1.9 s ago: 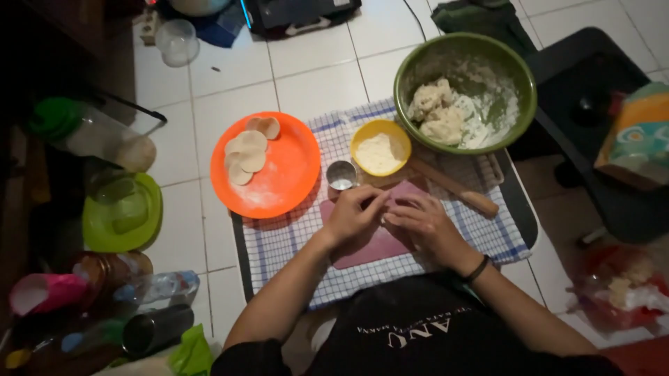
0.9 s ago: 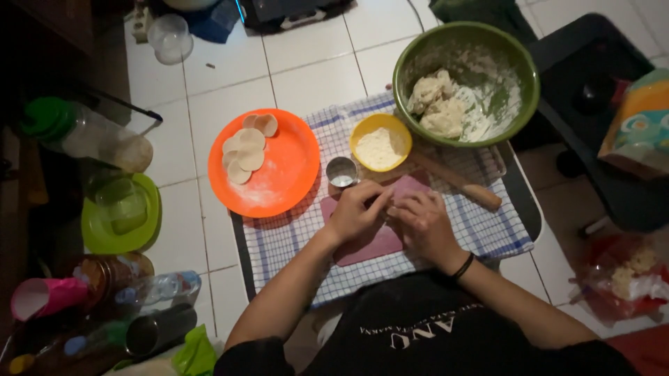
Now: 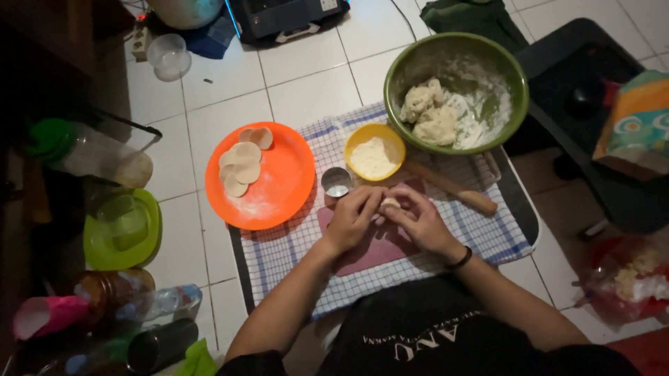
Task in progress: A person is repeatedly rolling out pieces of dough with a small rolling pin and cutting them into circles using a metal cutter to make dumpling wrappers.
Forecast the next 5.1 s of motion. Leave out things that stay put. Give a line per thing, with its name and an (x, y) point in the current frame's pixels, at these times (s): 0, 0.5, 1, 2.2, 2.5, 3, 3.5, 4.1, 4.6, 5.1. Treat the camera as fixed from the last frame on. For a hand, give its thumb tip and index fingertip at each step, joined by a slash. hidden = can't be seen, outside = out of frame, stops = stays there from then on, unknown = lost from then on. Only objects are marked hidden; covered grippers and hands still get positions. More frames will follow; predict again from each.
right hand: (382, 212)/(381, 194) (391, 203)/(383, 199) (388, 207)/(384, 218) (386, 213)/(384, 184) (385, 210)/(383, 195) (396, 205)/(386, 193) (399, 199)/(384, 184) (405, 191)/(385, 187) (402, 197)/(385, 187) (394, 206)/(382, 196)

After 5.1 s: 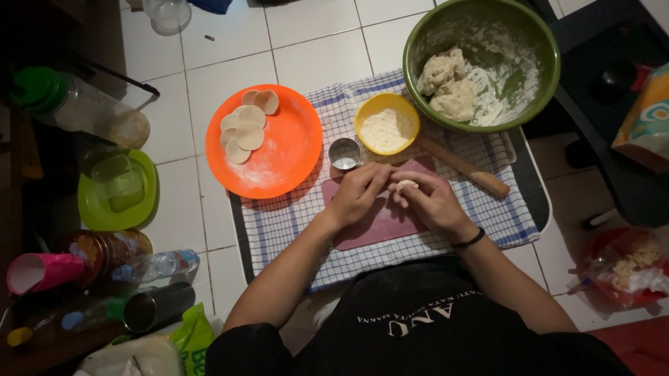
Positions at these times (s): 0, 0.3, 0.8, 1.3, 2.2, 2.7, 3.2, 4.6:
right hand: (401, 185)/(389, 174) (406, 178)/(397, 181) (388, 194)/(390, 181) (401, 183)/(389, 191) (412, 180)/(397, 168) (404, 179)/(392, 186) (402, 187)/(394, 161) (408, 185)/(420, 146)

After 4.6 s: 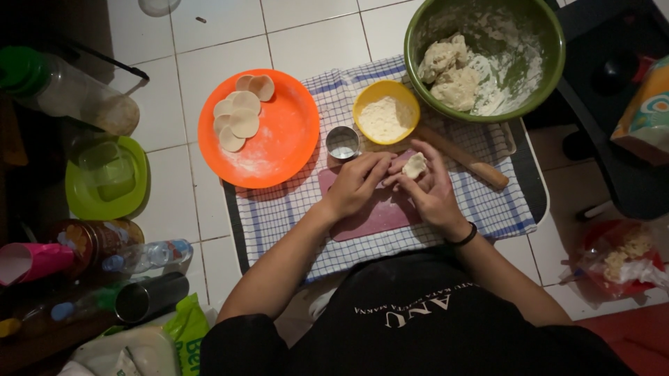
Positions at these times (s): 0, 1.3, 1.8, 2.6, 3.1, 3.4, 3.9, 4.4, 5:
small piece of dough: (414, 166) (394, 176) (393, 181) (396, 164) (402, 168) (403, 172) (398, 174) (399, 185) (409, 178)
left hand: (386, 162)/(396, 158) (393, 174)/(390, 169) (395, 174)/(393, 172) (392, 172)/(389, 166) (396, 173)/(394, 171) (397, 175)/(395, 173) (394, 171)/(389, 169) (389, 164)/(386, 175) (388, 160)/(390, 165)
right hand: (407, 176)/(420, 136) (386, 182)/(382, 185) (388, 182)/(392, 205) (387, 178)/(383, 157) (397, 176)/(399, 153) (397, 176)/(392, 162) (378, 187)/(382, 159) (389, 185)/(386, 179) (406, 169)/(403, 199)

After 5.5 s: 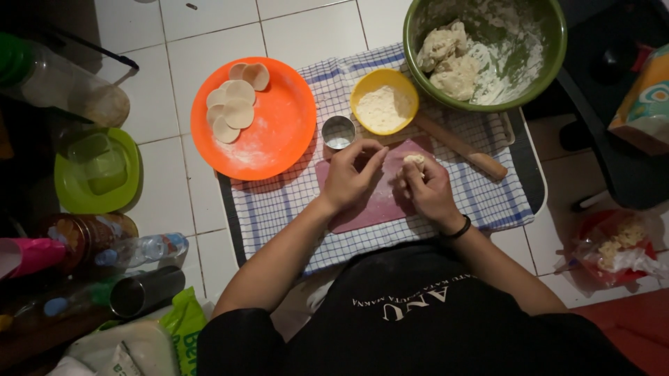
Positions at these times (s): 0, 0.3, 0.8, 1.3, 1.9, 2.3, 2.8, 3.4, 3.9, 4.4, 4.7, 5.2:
small piece of dough: (414, 161) (418, 157) (409, 159) (401, 159) (413, 163) (407, 157) (411, 167) (408, 163) (404, 164) (400, 169) (401, 170) (397, 157)
right hand: (409, 155)/(401, 174) (418, 155)/(401, 158) (435, 149)/(395, 146) (411, 155)/(400, 142) (411, 156)/(400, 160) (395, 169)/(400, 134) (403, 162)/(396, 166) (407, 159)/(397, 153) (413, 154)/(397, 145) (403, 161)/(396, 157) (402, 157)/(396, 156) (413, 151)/(395, 141)

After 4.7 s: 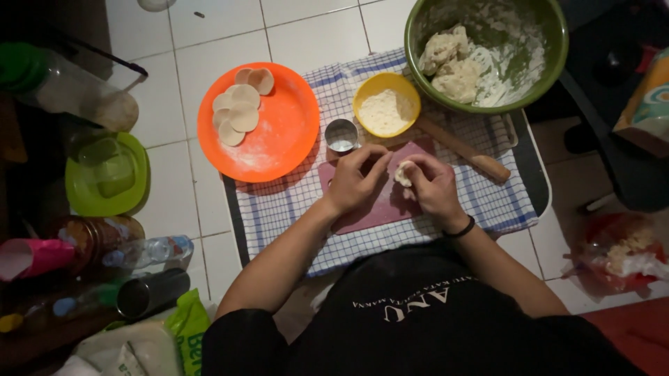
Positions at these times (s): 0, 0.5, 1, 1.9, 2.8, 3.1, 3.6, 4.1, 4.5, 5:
small piece of dough: (405, 173) (400, 161) (396, 160) (393, 167) (394, 168) (388, 166) (383, 163) (377, 158) (378, 161) hidden
left hand: (391, 157)/(393, 154) (389, 157)/(392, 151) (386, 152)/(392, 143) (378, 146)/(385, 139) (378, 148)/(385, 143) (374, 147)/(383, 145) (372, 144)/(382, 143) (362, 145)/(387, 149) (366, 148)/(388, 148) (367, 151)/(386, 148)
right hand: (406, 161)/(400, 160) (416, 155)/(398, 145) (392, 169)/(394, 142) (376, 178)/(382, 163) (374, 179)/(380, 160) (379, 171)/(373, 157) (368, 175)/(367, 156) (371, 163)/(362, 150) (377, 163)/(366, 154) (368, 170)/(367, 174)

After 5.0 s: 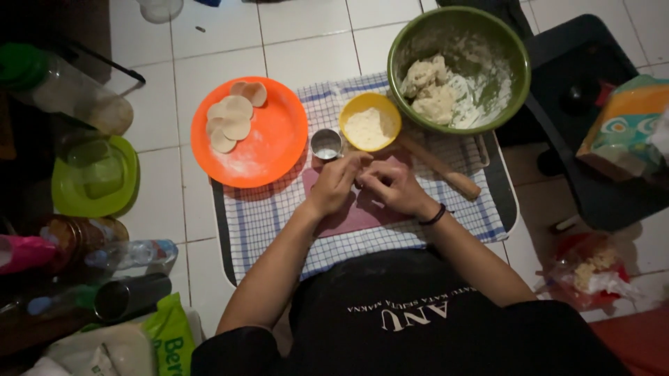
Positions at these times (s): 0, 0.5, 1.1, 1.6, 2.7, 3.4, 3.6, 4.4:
small piece of dough: hidden hidden hidden hidden (368, 170) (383, 163) (375, 162) (374, 165)
right hand: (357, 177)/(355, 181) (365, 182)/(354, 165) (369, 170)/(353, 166) (364, 172)/(354, 155) (376, 167)/(362, 154) (387, 153)/(375, 156) (375, 165)/(365, 147) (384, 152)/(366, 158)

